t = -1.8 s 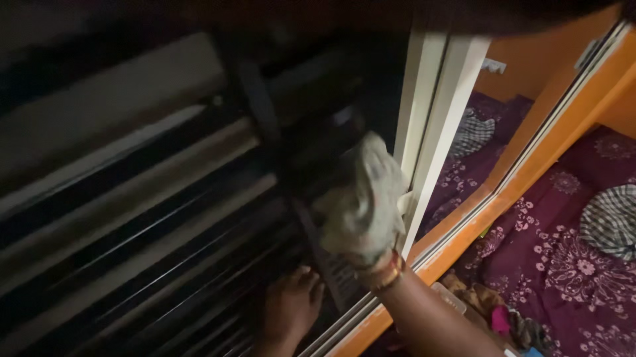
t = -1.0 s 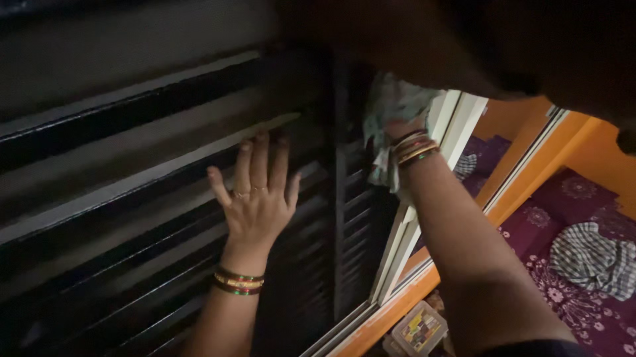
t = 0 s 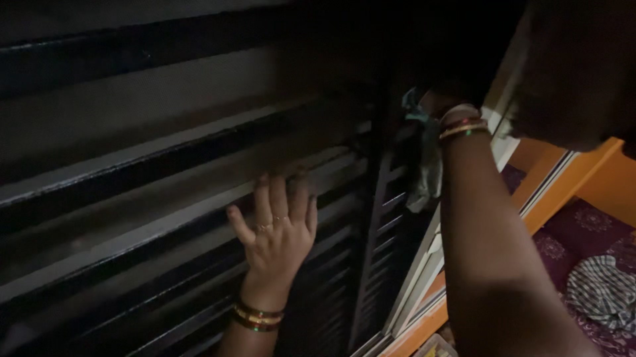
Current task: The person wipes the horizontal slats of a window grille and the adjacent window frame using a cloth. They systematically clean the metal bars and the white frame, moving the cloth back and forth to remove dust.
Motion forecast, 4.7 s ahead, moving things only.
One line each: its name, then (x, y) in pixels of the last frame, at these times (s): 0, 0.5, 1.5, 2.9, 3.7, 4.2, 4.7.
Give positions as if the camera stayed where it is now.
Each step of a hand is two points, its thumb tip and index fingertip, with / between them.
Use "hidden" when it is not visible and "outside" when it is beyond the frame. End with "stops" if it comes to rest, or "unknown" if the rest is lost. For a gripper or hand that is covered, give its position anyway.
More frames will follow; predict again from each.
pale green patterned cloth: (425, 154) (402, 175) (377, 214) (413, 167) (399, 129) (417, 193) (446, 126)
left hand: (313, 191)/(298, 175) (304, 196)/(283, 180) (298, 191)/(274, 169) (335, 212)/(322, 180) (323, 209)/(311, 177) (325, 205)/(311, 183) (314, 197)/(315, 177)
right hand: (422, 92)/(425, 77) (399, 153)/(391, 135) (364, 210)/(358, 188) (409, 131)/(414, 133) (380, 137)/(378, 132) (431, 104)/(434, 106) (433, 134)/(437, 128)

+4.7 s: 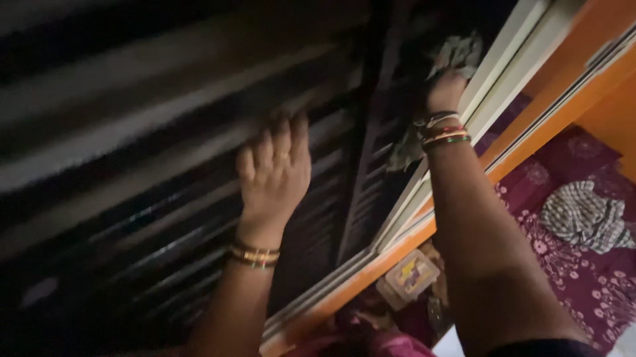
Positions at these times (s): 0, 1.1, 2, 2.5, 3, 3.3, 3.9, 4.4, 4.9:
pale green patterned cloth: (447, 64) (408, 138) (407, 132) (390, 120) (411, 180) (377, 204) (356, 225) (397, 151) (391, 154)
left hand: (294, 134)/(295, 110) (290, 124)/(283, 91) (283, 130)/(278, 104) (283, 127)/(282, 100) (337, 252)/(338, 242) (340, 264)/(335, 266) (359, 271)/(349, 273) (291, 214)/(291, 192) (269, 182)/(252, 155)
right hand: (432, 73)/(437, 66) (429, 63)/(427, 44) (412, 91)/(421, 82) (378, 134)/(381, 124) (405, 165)/(407, 151) (378, 198)/(360, 171) (342, 231)/(330, 207) (384, 155)/(374, 154) (367, 170)/(367, 157)

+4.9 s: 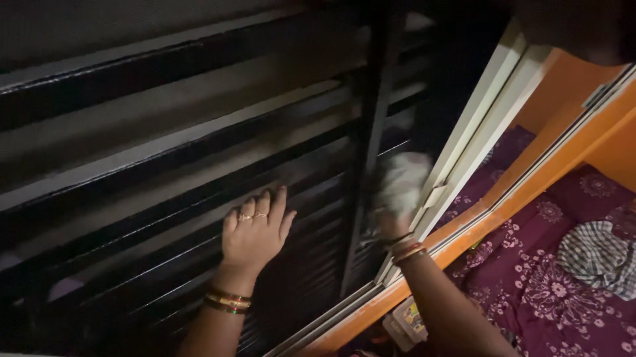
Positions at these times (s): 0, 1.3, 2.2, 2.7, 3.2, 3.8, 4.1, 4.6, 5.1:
pale green patterned cloth: (400, 186) (404, 193) (386, 213) (392, 215) (393, 218) (375, 225) (400, 229) (366, 242) (384, 240)
left hand: (292, 209)/(279, 185) (287, 212)/(280, 193) (288, 210)/(281, 189) (288, 213)/(280, 192) (280, 214)/(273, 195) (286, 206)/(276, 186) (282, 202)/(271, 184) (287, 209)/(272, 188) (284, 213)/(274, 193)
right hand: (378, 200)/(378, 188) (406, 155)/(413, 146) (370, 213)/(370, 196) (399, 186)/(401, 180) (400, 171)/(402, 168) (371, 228)/(371, 224) (377, 236)/(376, 231) (360, 230)/(363, 229) (389, 199)/(393, 199)

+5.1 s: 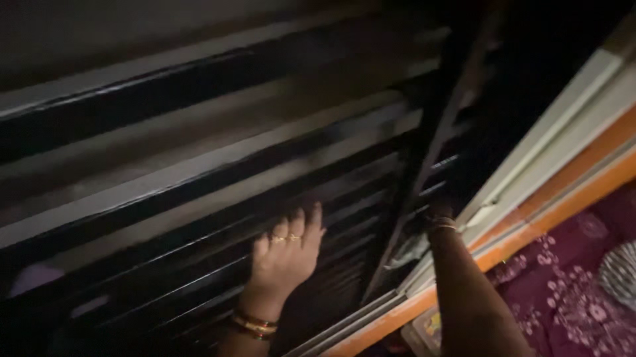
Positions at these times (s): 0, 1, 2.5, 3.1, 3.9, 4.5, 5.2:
pale green patterned cloth: (410, 248) (421, 221) (378, 212) (204, 284) (284, 247) (403, 190) (391, 189)
left hand: (321, 224)/(312, 202) (322, 214)/(310, 191) (198, 294)/(171, 284) (161, 348)/(114, 341) (149, 327)/(103, 305) (144, 333)/(104, 311) (154, 349)/(131, 333)
right hand: (419, 206)/(423, 206) (399, 235)/(402, 228) (364, 196)/(345, 191) (161, 319)/(151, 295) (266, 247)/(252, 233) (396, 147)/(382, 123) (380, 145)/(354, 132)

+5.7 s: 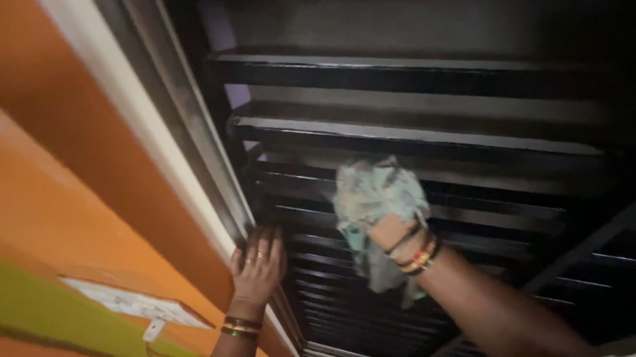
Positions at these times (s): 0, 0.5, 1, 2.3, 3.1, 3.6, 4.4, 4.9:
pale green patterned cloth: (378, 208) (288, 186) (382, 225) (496, 319) (461, 308) (346, 276) (335, 275) (453, 300)
right hand: (380, 176)/(352, 183) (262, 186)/(267, 179) (387, 203)/(385, 177) (468, 302)/(488, 279) (456, 296)/(466, 284) (347, 263)/(343, 262) (346, 261)/(348, 246) (462, 281)/(447, 274)

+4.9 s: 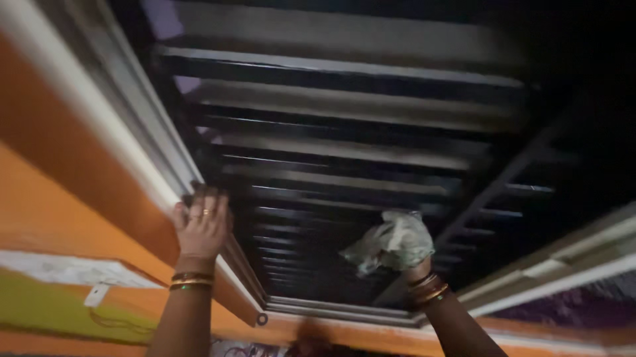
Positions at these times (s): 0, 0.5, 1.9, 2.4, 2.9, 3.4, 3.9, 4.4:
pale green patterned cloth: (395, 243) (417, 238) (339, 214) (399, 229) (393, 219) (411, 232) (414, 206) (429, 226)
left hand: (226, 208)/(222, 194) (233, 201)/(230, 190) (286, 215)/(288, 191) (288, 201)/(277, 175) (288, 203)/(275, 175) (283, 199)/(280, 176) (283, 203)/(284, 176) (284, 197)/(278, 176)
right hand: (402, 226)/(390, 221) (414, 226)/(434, 201) (375, 185)/(351, 180) (409, 195)/(419, 194) (403, 220)/(409, 210) (410, 208)/(439, 176) (434, 176)/(447, 173) (407, 220)/(424, 194)

